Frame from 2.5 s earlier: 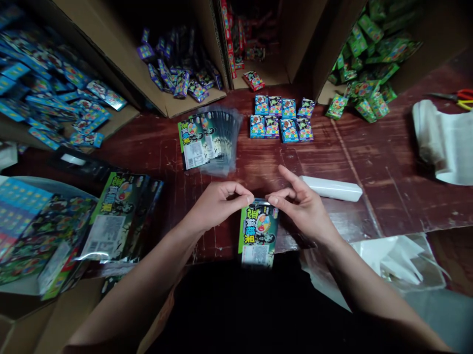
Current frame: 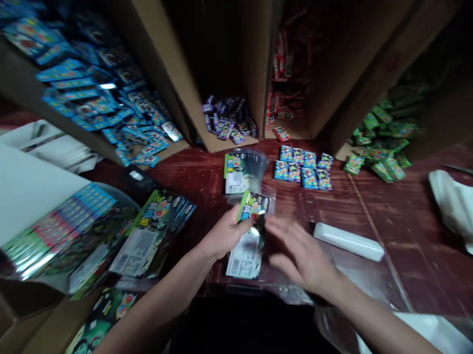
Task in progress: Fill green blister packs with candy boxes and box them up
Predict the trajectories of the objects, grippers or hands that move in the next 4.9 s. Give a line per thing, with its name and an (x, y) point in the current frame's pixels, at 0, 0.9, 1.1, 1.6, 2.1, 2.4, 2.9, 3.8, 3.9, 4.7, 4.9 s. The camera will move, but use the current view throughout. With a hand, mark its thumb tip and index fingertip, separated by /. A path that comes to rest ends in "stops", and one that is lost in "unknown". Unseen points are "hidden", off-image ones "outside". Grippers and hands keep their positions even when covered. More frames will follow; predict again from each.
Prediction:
green blister pack: (248, 236) (268, 256) (268, 227) (264, 239) (246, 218) (243, 217) (241, 241) (244, 254) (245, 254) (253, 255) (253, 253)
blue candy box: (309, 178) (309, 178) (309, 178) (309, 178) (309, 178) (311, 177) (313, 185) (283, 260) (284, 260) hidden hidden
purple candy box: (324, 179) (324, 179) (324, 179) (324, 179) (324, 179) hidden hidden (300, 265) (299, 265) (292, 264) hidden
left hand: (260, 218)/(259, 208) (281, 266)/(282, 248) (280, 227)/(278, 221) (261, 219)/(258, 221) (241, 238)/(219, 214) (248, 244)/(271, 222) (258, 265)/(265, 221) (263, 284)/(266, 238) (263, 285)/(267, 238) (273, 283)/(275, 237) (271, 278)/(273, 235)
right hand: (266, 259)/(262, 229) (302, 241)/(299, 240) (296, 218)/(297, 205) (277, 213)/(273, 212) (296, 201)/(296, 182) (313, 188)/(308, 171) (312, 195)/(314, 176) (299, 292)/(295, 242) (305, 287)/(298, 246) (293, 287)/(286, 241) (286, 295)/(287, 251)

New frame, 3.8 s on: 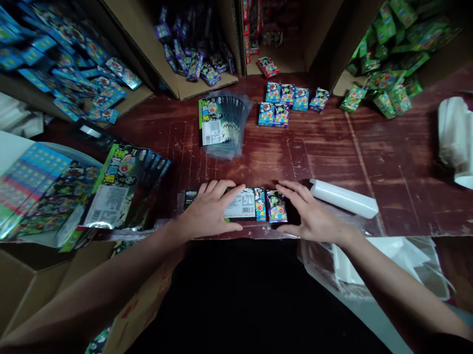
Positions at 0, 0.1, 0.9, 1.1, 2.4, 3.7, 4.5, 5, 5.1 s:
green blister pack: (222, 204) (223, 204) (230, 203) (231, 202) (236, 189) (236, 189) (242, 193) (241, 188) (243, 186)
red candy box: (268, 67) (268, 67) (268, 67) (268, 67) (276, 149) (289, 159) (279, 198) hidden hidden
green candy box: (353, 97) (353, 97) (353, 97) (353, 97) (308, 162) (303, 168) (290, 199) (285, 192) (286, 188)
left hand: (242, 228)/(244, 187) (243, 228)/(246, 187) (252, 225)/(254, 185) (250, 222)/(252, 183) (288, 134)/(273, 142) (282, 171)/(308, 142) (259, 213)/(266, 175) stops
right hand: (275, 229)/(272, 186) (281, 225)/(275, 189) (270, 226)/(263, 187) (262, 232)/(265, 197) (310, 179)/(325, 153) (292, 182)/(307, 144) (280, 214)/(276, 173) (294, 206)/(282, 176) (293, 205)/(281, 174)

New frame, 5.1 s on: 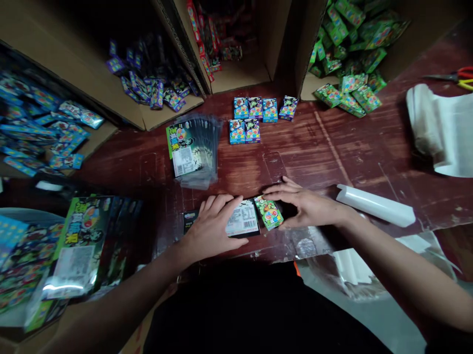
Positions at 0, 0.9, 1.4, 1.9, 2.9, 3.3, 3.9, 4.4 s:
green blister pack: (223, 219) (251, 227) (242, 227) (241, 230) (250, 219) stops
curled white sticker sheet: (376, 206) (376, 206) (376, 206) (376, 206) (372, 193) (331, 178) (321, 191) (315, 184)
left hand: (244, 240)/(244, 199) (247, 200)/(246, 186) (228, 190)/(229, 182) (233, 189)/(234, 191) (298, 176)/(293, 167) (321, 170)/(307, 146) (326, 166)/(312, 160) (318, 162)/(309, 163)
right hand: (278, 231)/(260, 201) (268, 195)/(260, 188) (257, 197)/(256, 187) (248, 188)/(252, 193) (381, 201)/(385, 191) (346, 189)/(359, 171) (351, 185)/(348, 169) (333, 172)/(329, 171)

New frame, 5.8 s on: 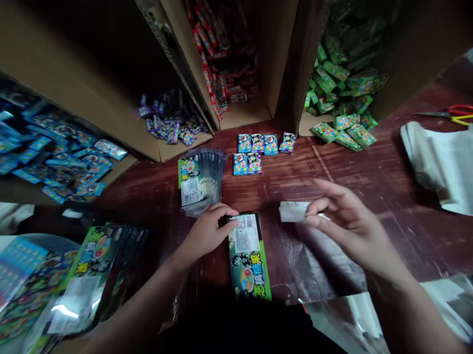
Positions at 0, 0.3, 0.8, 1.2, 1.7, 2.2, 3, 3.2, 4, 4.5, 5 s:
green blister pack: (248, 257) (252, 269) (245, 286) (221, 225) (244, 285) (245, 293) (249, 291) (248, 295) (74, 286) (111, 309) hidden
stack of filled green blister packs: (96, 279) (96, 279) (96, 279) (96, 279) (96, 279) (96, 279) (96, 279) (96, 279) (98, 288) (161, 301) (203, 307)
left hand: (237, 220)/(239, 216) (246, 231)/(252, 226) (245, 250)/(248, 235) (191, 243)/(178, 213) (226, 264)/(225, 238) (234, 258)/(237, 244) (242, 265)/(245, 257) (243, 264)/(246, 255) outside unknown
right hand: (313, 219)/(316, 183) (257, 228)/(257, 192) (252, 241)/(242, 213) (274, 251)/(305, 219) (253, 264)/(280, 231) (261, 266)/(281, 220) (268, 269)/(263, 252) (256, 269)/(259, 266) (104, 230)/(108, 217) (123, 286)/(144, 264) (152, 324)/(162, 299)

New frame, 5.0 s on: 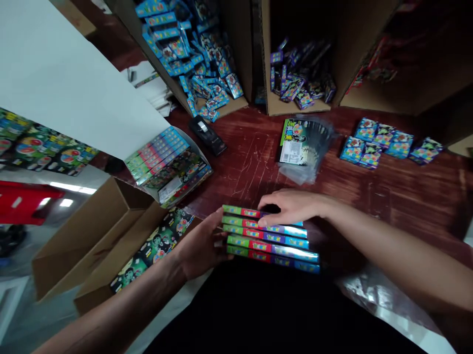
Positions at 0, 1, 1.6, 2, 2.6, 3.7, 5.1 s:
stack of filled green blister packs: (268, 239) (272, 225) (277, 221) (273, 224) (210, 192) (180, 187) (181, 166)
display box with white lid: (169, 167) (169, 167) (169, 167) (169, 167) (170, 170) (163, 174) (221, 218)
left hand: (226, 211)/(236, 223) (258, 248)/(240, 192) (261, 257)/(239, 198) (222, 223)/(210, 189) (160, 174)/(150, 159) (158, 205)/(140, 182) (209, 183)/(207, 179)
right hand: (263, 223)/(258, 213) (288, 264)/(299, 197) (279, 256)/(272, 241) (278, 250)/(268, 215) (210, 204)/(180, 171) (181, 193)/(153, 176) (182, 168)/(170, 151)

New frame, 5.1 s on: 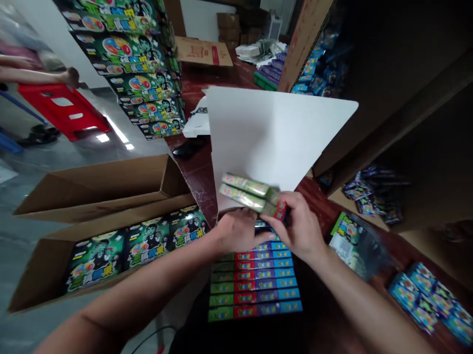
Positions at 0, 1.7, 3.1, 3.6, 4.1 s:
stack of filled green blister packs: (251, 199) (267, 211) (307, 221) (255, 216) hidden
display box with white lid: (253, 270) (252, 284) (262, 278) (254, 279) (247, 278)
left hand: (274, 236)/(265, 225) (285, 254)/(270, 234) (246, 235)/(251, 238) (250, 247)/(254, 229) (206, 223)/(219, 210)
right hand: (274, 217)/(277, 200) (295, 234)/(285, 209) (343, 252)/(334, 226) (273, 226)/(261, 217) unknown

